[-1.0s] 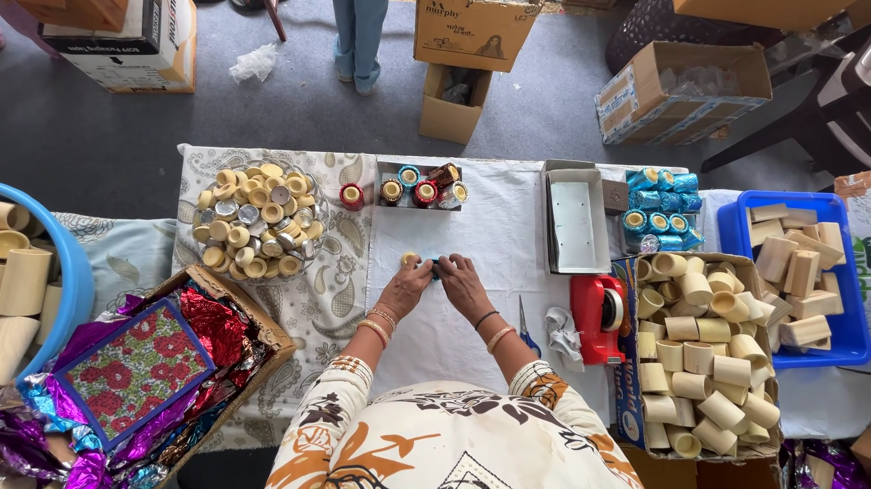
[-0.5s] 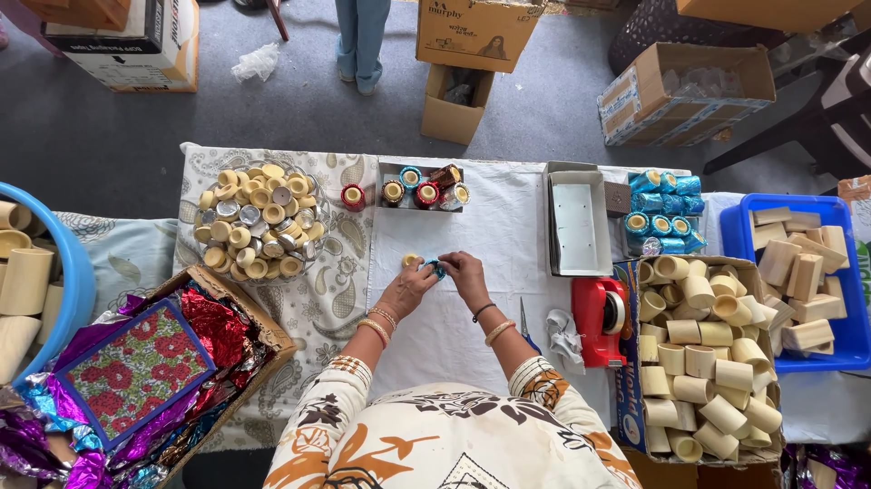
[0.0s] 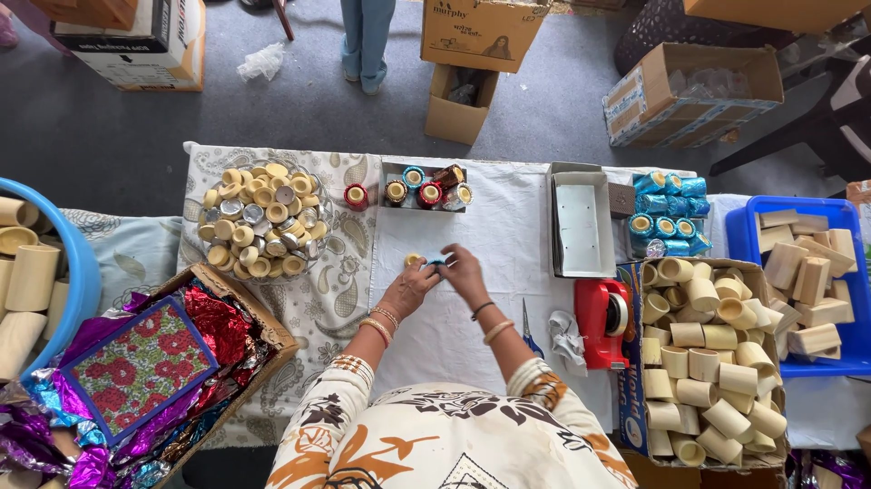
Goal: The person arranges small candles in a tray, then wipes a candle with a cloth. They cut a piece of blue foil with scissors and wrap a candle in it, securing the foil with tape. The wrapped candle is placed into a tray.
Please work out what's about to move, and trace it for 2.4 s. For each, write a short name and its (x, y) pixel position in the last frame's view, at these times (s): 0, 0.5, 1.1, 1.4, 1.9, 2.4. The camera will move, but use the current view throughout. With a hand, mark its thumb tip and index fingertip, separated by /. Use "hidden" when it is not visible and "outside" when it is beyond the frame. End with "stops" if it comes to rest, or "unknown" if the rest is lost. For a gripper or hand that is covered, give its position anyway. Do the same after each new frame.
left hand: (425, 279)/(438, 274) (426, 278)/(437, 273) (426, 278)/(434, 272) (424, 274)/(431, 265) (434, 264)/(429, 258) (425, 280)/(426, 274)
right hand: (447, 260)/(446, 253) (441, 262)/(442, 258) (443, 282)/(441, 272) stops

